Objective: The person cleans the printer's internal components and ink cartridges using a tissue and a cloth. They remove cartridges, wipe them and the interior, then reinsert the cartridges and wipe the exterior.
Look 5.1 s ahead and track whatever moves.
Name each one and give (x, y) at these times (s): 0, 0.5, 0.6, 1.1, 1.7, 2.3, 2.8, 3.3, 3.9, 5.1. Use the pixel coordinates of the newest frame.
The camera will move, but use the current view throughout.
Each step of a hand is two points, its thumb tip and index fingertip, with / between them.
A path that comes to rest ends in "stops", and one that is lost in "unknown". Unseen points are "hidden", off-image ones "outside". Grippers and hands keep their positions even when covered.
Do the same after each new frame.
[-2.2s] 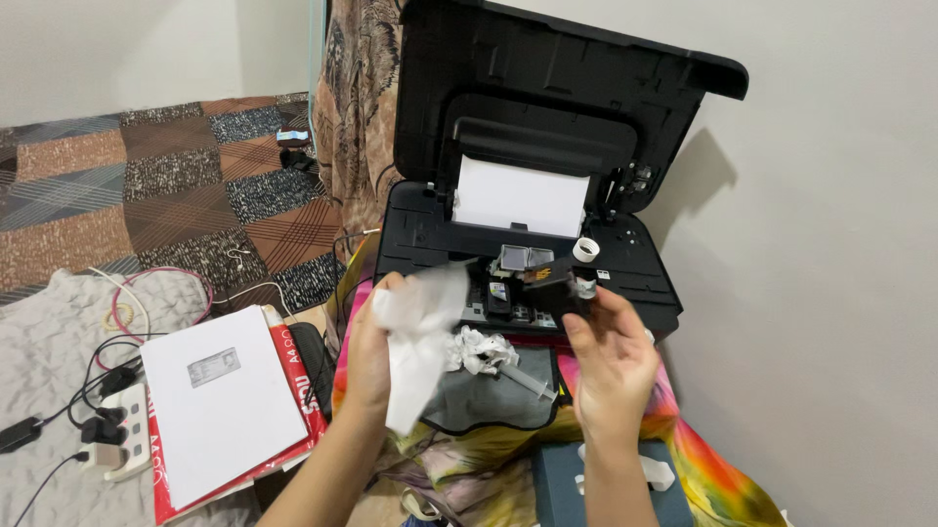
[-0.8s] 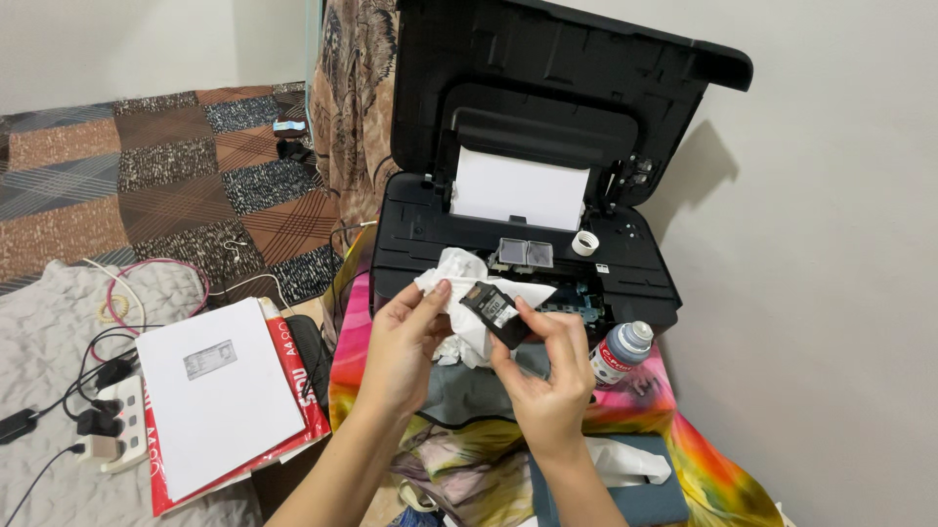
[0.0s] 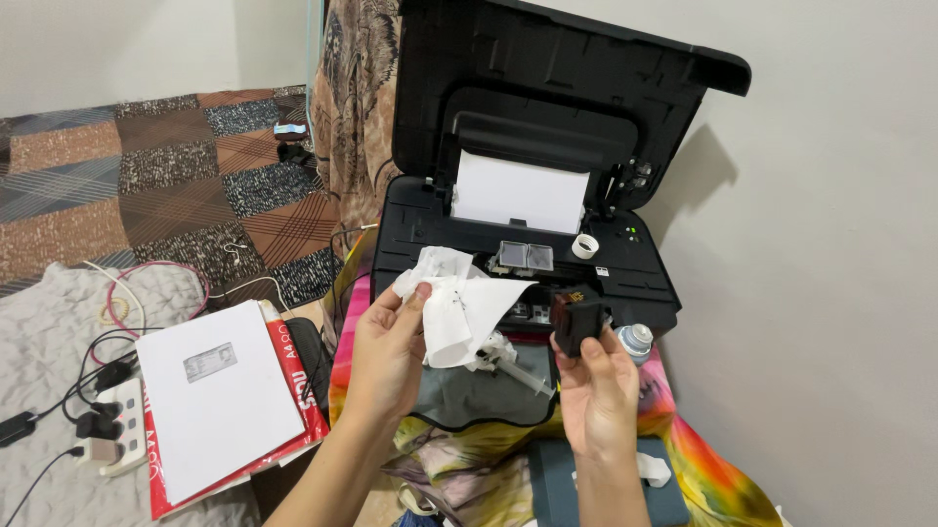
white tissue: (460, 305) (445, 299) (445, 298) (444, 284) (451, 294) (443, 289) (497, 303) (501, 323) (405, 307) (401, 321)
black ink cartridge with black label: (576, 319) (502, 348) (485, 343) (493, 310) (502, 320) (591, 314) (531, 311) (536, 313) (554, 308) (523, 292)
left hand: (421, 290)/(435, 275) (426, 299)/(420, 289) (426, 296)/(418, 288) (413, 280)/(440, 277) (420, 288)/(446, 284) (396, 280)/(422, 273) (485, 326)/(483, 300) (502, 353)/(508, 332) (354, 315)/(388, 286) (379, 341)/(372, 317)
right hand: (588, 344)/(581, 319) (513, 387)/(540, 345) (494, 375)/(515, 343) (494, 336)/(516, 304) (503, 344)/(529, 313) (610, 336)/(592, 314) (554, 333)/(524, 324) (536, 343)/(539, 331) (543, 325)/(569, 314) (511, 305)/(540, 285)

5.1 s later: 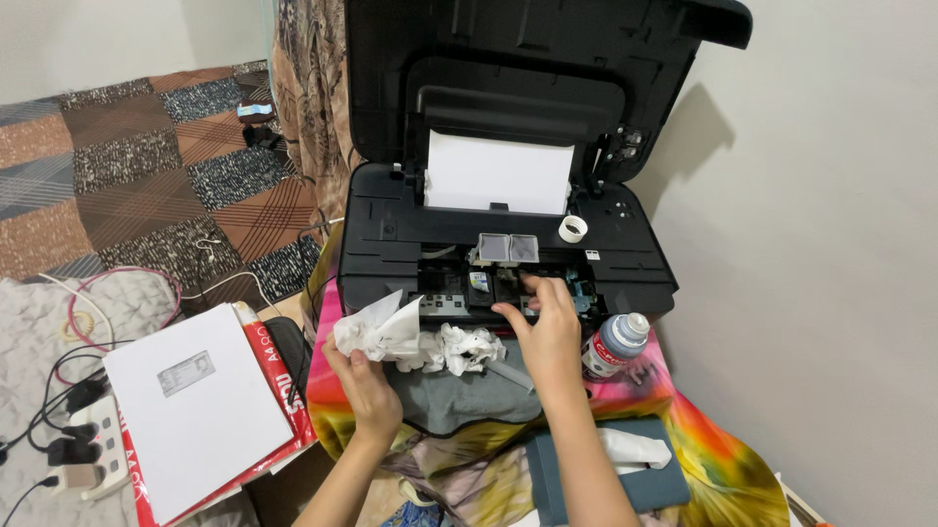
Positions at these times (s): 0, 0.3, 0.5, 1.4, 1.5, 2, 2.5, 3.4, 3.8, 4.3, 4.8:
black ink cartridge with colour label: (479, 288) (479, 288) (479, 288) (479, 288) (479, 288) (479, 288) (479, 288) (479, 288) (477, 289) (479, 292) (547, 302)
grey hinged cartridge cover: (523, 249) (523, 249) (523, 249) (510, 287) (514, 285) (511, 289) (503, 296) stops
left hand: (356, 354)/(348, 327) (358, 351)/(352, 323) (358, 353)/(353, 324) (360, 354)/(355, 327) (362, 354)/(360, 330) (358, 359)/(353, 332) (361, 357)/(357, 331) (353, 354)/(351, 327) (359, 353)/(349, 328) (348, 356)/(344, 327) (344, 347)/(363, 313)
right hand: (496, 306)/(526, 281) (495, 304)/(510, 286) (498, 313)/(508, 295) (524, 309)/(525, 302) (528, 318)/(525, 301) (525, 348)/(520, 304) (511, 261)/(504, 231) (494, 233)/(495, 222) (476, 323)/(478, 297) (485, 318)/(483, 304) (568, 338)/(559, 315)

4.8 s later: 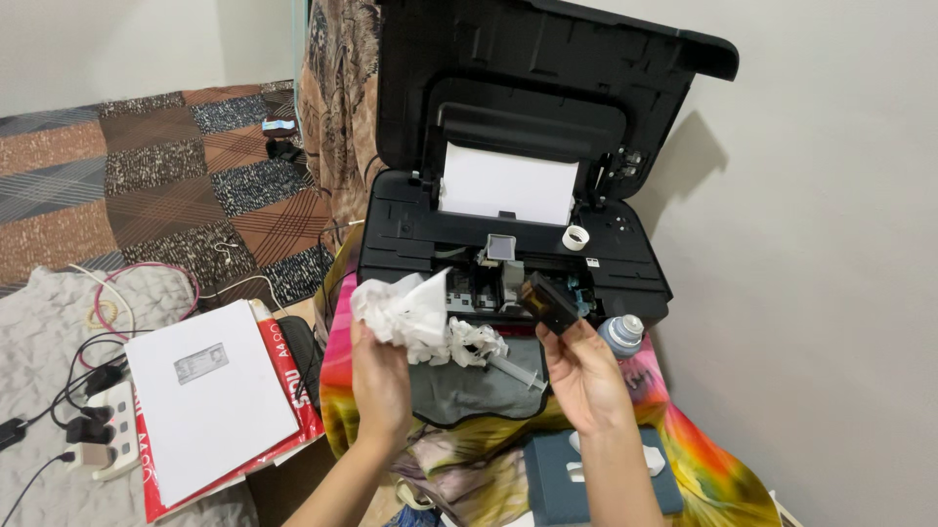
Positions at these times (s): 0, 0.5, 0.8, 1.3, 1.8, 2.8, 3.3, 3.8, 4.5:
white tissue: (402, 310) (452, 296) (470, 290) (466, 287) (456, 290) (458, 304) (452, 310) (457, 307) (498, 180)
black ink cartridge with colour label: (550, 303) (494, 312) (496, 321) (493, 315) (495, 320) (542, 312) (498, 312) (500, 312) (572, 227)
left hand: (363, 327)/(381, 299) (434, 317)/(441, 300) (455, 328)/(456, 312) (452, 322)/(455, 310) (438, 316)/(447, 301) (425, 322)/(433, 300) (432, 326)/(440, 306) (443, 316)/(451, 294) (461, 191)/(479, 162)
right hand: (569, 331)/(561, 311) (524, 344)/(521, 331) (482, 347)/(505, 345) (489, 338)/(513, 312) (485, 328)/(507, 303) (558, 328)/(562, 299) (497, 333)/(521, 302) (497, 333)/(521, 306) (607, 224)/(578, 201)

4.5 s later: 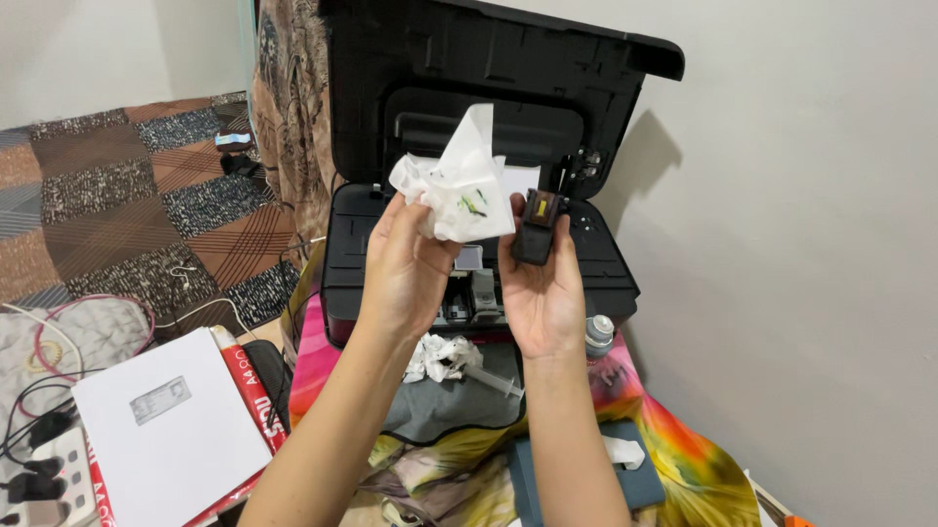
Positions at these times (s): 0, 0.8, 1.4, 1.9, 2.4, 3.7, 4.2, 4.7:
white tissue: (457, 186) (422, 113) (413, 94) (427, 139) (425, 166) (417, 206) (412, 209) (409, 212)
black ink cartridge with colour label: (536, 227) (501, 141) (495, 107) (477, 144) (478, 176) (472, 227) (460, 246) (457, 254)
left hand: (419, 199)/(436, 169) (386, 127)/(403, 111) (380, 102)/(390, 96) (407, 146)/(414, 142) (408, 175)/(413, 171) (427, 241)/(421, 228) (418, 248)/(414, 235) (407, 250)/(401, 233)
right hand: (569, 224)/(540, 201) (533, 134)/(501, 117) (520, 95)/(509, 81) (461, 152)/(488, 120) (460, 187)/(490, 156) (470, 246)/(491, 216) (467, 251)/(487, 222) (466, 251)/(482, 230)

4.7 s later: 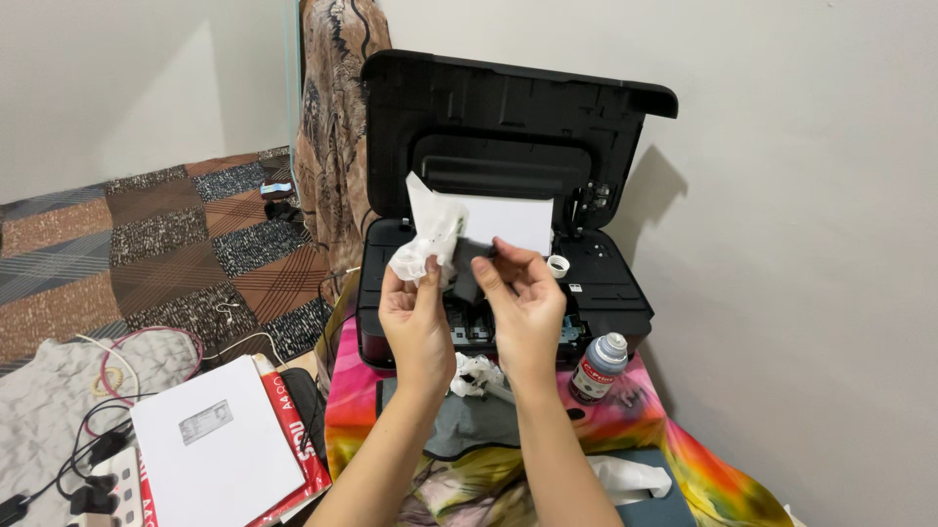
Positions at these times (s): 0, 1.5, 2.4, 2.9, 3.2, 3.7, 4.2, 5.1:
white tissue: (431, 233) (426, 243) (433, 238) (427, 238) (430, 234) (489, 258) (452, 268) (450, 279)
black ink cartridge with colour label: (472, 268) (481, 268) (488, 271) (510, 271) (499, 279) (510, 292) (531, 271) (487, 278)
left hand: (429, 265)/(424, 250) (447, 280)/(438, 260) (449, 283)/(440, 272) (425, 264)/(426, 245) (430, 269)/(414, 240) (459, 303)/(477, 271) (419, 287)/(431, 270) (446, 286)/(445, 269)
right hand: (480, 265)/(494, 247) (487, 281)/(501, 254) (495, 287)/(515, 262) (541, 260)/(512, 251) (525, 269)/(503, 256) (518, 280)/(526, 271) (558, 264)/(552, 245) (492, 301)/(509, 269)

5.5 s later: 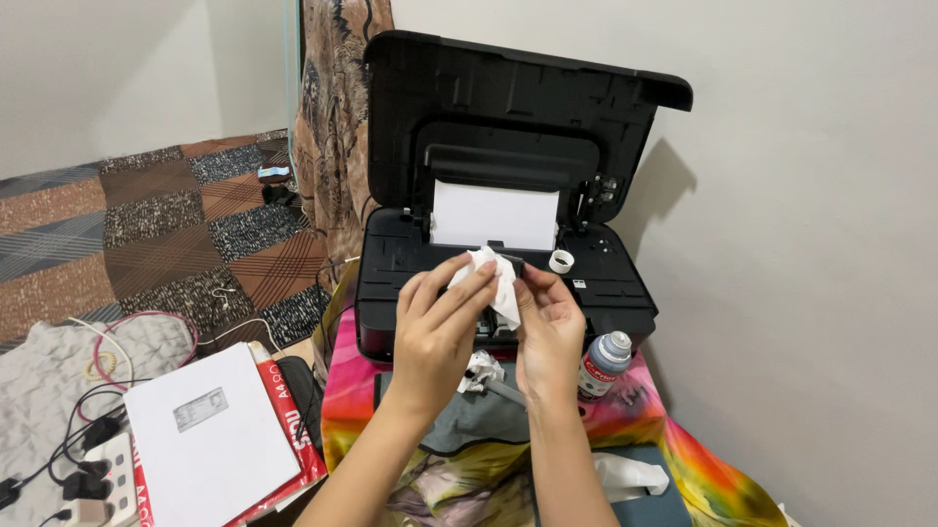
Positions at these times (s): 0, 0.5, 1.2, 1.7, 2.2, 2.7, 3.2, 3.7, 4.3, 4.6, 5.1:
white tissue: (492, 283) (500, 286) (484, 256) (482, 254) (445, 241) (498, 274) (465, 271) (481, 278) (479, 290) (481, 277) (472, 279)
black ink cartridge with colour label: (510, 272) (513, 258) (498, 319) (509, 325) (525, 276) (523, 262) (496, 276) (503, 270) (504, 270) (496, 266) (514, 285)
left hand: (479, 302)/(490, 278) (482, 307)/(490, 290) (457, 268)/(475, 246) (470, 273)/(474, 253) (431, 250)/(440, 236) (485, 291)/(484, 271) (472, 284)/(474, 270) (477, 295)/(476, 277) (472, 302)/(473, 285) (470, 288)/(472, 272) (460, 290)/(456, 277)
right hand: (516, 283)/(520, 267) (515, 278)/(541, 246) (532, 307)/(477, 257) (538, 312)/(479, 265) (554, 270)/(518, 248) (548, 264)/(519, 249) (509, 280)/(510, 262) (514, 279)/(512, 252) (511, 277)/(514, 249) (501, 287)/(507, 259) (531, 284)/(517, 262)

